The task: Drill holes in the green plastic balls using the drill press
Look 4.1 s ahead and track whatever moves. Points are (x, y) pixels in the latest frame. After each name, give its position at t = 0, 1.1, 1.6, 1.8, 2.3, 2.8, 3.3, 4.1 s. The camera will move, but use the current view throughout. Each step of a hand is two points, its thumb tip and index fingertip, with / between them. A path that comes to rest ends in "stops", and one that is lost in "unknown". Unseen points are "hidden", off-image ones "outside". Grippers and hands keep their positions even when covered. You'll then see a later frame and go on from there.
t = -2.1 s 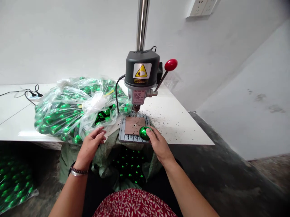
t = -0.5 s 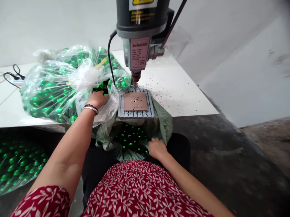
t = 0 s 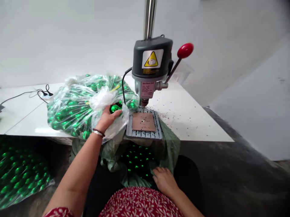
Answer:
shiny green plastic ball: (115, 110) (120, 130) (120, 129) (127, 126) (133, 121) (138, 116) (144, 118) (144, 117)
clear plastic bag of green balls: (91, 107) (88, 100) (90, 107) stops
left hand: (119, 110)/(116, 105) (102, 91)/(104, 89) (88, 100)/(81, 96) unknown
right hand: (155, 176)/(153, 174) (116, 133)/(119, 122) (116, 131)/(120, 122) (121, 131)/(126, 118) (140, 135)/(143, 121) (165, 130)/(161, 130) (145, 119)/(144, 113) (143, 118)/(142, 112)

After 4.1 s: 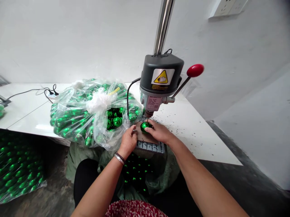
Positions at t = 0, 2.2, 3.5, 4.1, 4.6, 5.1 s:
drill press lever with red knob: (189, 78) (189, 78) (185, 82) (189, 88) (191, 92) (190, 99)
left hand: (135, 133)/(136, 126) (149, 133)/(145, 123) stops
right hand: (145, 128)/(144, 122) (194, 47)/(183, 59) (193, 62)/(188, 71) (195, 66)/(191, 73) (198, 76)/(191, 82) (192, 88)/(183, 92)

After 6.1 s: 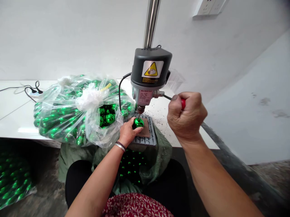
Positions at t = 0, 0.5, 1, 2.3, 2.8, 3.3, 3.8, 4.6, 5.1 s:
shiny green plastic ball: (139, 124) (138, 124) (138, 123) (127, 163) hidden hidden hidden hidden hidden
shiny green plastic ball: hidden hidden hidden hidden (112, 118) (133, 124) (135, 123) stops
drill press lever with red knob: (175, 101) (172, 106) (176, 97) (178, 91) (178, 90) (178, 90) (179, 89) (176, 78) (174, 69)
left hand: (141, 128)/(136, 119) (142, 128)/(136, 118) (141, 128)/(138, 120) (119, 142)/(120, 133) (112, 123)/(111, 114) (133, 122)/(133, 124) (138, 122)/(136, 121) (135, 122)/(132, 121) (137, 122)/(134, 118)
right hand: (176, 99)/(174, 100) (172, 106)/(173, 105) (176, 94)/(175, 94) (180, 80)/(178, 83) (179, 81)/(179, 83) (177, 79)/(178, 83) (182, 80)/(177, 82) (178, 65)/(178, 67) (179, 54)/(176, 56)

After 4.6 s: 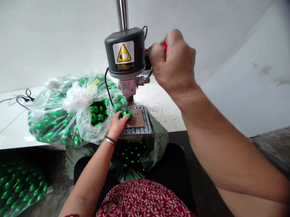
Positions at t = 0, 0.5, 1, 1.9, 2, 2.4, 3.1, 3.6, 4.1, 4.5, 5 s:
shiny green plastic ball: (126, 115) (127, 114) (132, 115) (131, 116) (131, 115) (132, 116) (132, 116) (125, 133) (124, 159) hidden hidden
drill press lever with red knob: (156, 60) (155, 51) (155, 52) (158, 80) (158, 83) (158, 87) (158, 88) (160, 68) stops
left hand: (129, 115)/(126, 114) (130, 114)/(127, 111) (135, 117)/(130, 109) (135, 118)/(132, 111) (136, 119)/(132, 112) (136, 119)/(132, 112) (136, 119)/(131, 112) (128, 140)/(124, 128) (116, 135)/(115, 126) (94, 117)/(96, 116) (116, 116)/(119, 114)
right hand: (154, 45)/(157, 48) (155, 32)/(154, 36) (154, 31)/(154, 37) (159, 75)/(161, 79) (157, 78)/(160, 81) (157, 88)/(158, 88) (155, 85)/(158, 85) (158, 55)/(159, 62) (158, 55)/(158, 61) (155, 53)/(157, 59) (155, 56)/(160, 60)

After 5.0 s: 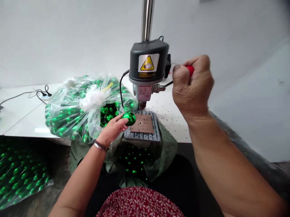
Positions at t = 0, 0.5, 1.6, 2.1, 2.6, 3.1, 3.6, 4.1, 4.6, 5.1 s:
shiny green plastic ball: (129, 119) (133, 123) (139, 120) (138, 118) (137, 117) (141, 120) (141, 120) (141, 121) (141, 121) (140, 129)
drill press lever with red knob: (180, 78) (179, 77) (179, 75) (179, 74) (176, 61) (176, 63) (179, 86) (175, 94) (171, 104) (180, 70)
left hand: (128, 119)/(130, 117) (137, 126)/(134, 118) (141, 125)/(139, 114) (143, 120)/(136, 114) (142, 117)/(136, 115) (144, 124)/(139, 114) (144, 124)/(139, 115) (144, 124)/(139, 115) (145, 125)/(139, 115) (143, 136)/(140, 123)
right hand: (177, 66)/(181, 70) (178, 64)/(179, 70) (178, 60)/(183, 68) (177, 60)/(182, 65) (178, 43)/(175, 50) (177, 45)/(177, 52) (178, 79)/(182, 83) (177, 91)/(175, 94) (169, 107)/(172, 106) (178, 60)/(180, 65)

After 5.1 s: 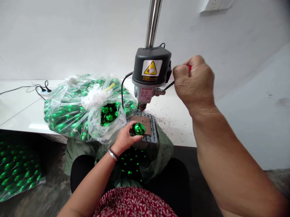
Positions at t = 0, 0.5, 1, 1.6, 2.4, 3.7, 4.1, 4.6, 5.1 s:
shiny green plastic ball: (139, 130) (128, 155) hidden hidden hidden hidden hidden hidden hidden
shiny green plastic ball: hidden hidden hidden (126, 121) hidden (140, 121) (138, 119) (139, 121) (140, 121)
drill press lever with red knob: (180, 77) (181, 78) (182, 77) (180, 77) (179, 76) (180, 76) (179, 76) (179, 76) (179, 86)
left hand: (142, 137)/(139, 125) (126, 140)/(127, 127) (114, 121)/(112, 116) (123, 119)/(128, 118) unknown
right hand: (179, 67)/(181, 71) (181, 67)/(179, 72) (182, 66)/(179, 72) (178, 62)/(182, 71) (179, 65)/(185, 70) (178, 66)/(184, 70) (179, 66)/(185, 70) (178, 65)/(184, 69) (177, 79)/(181, 84)

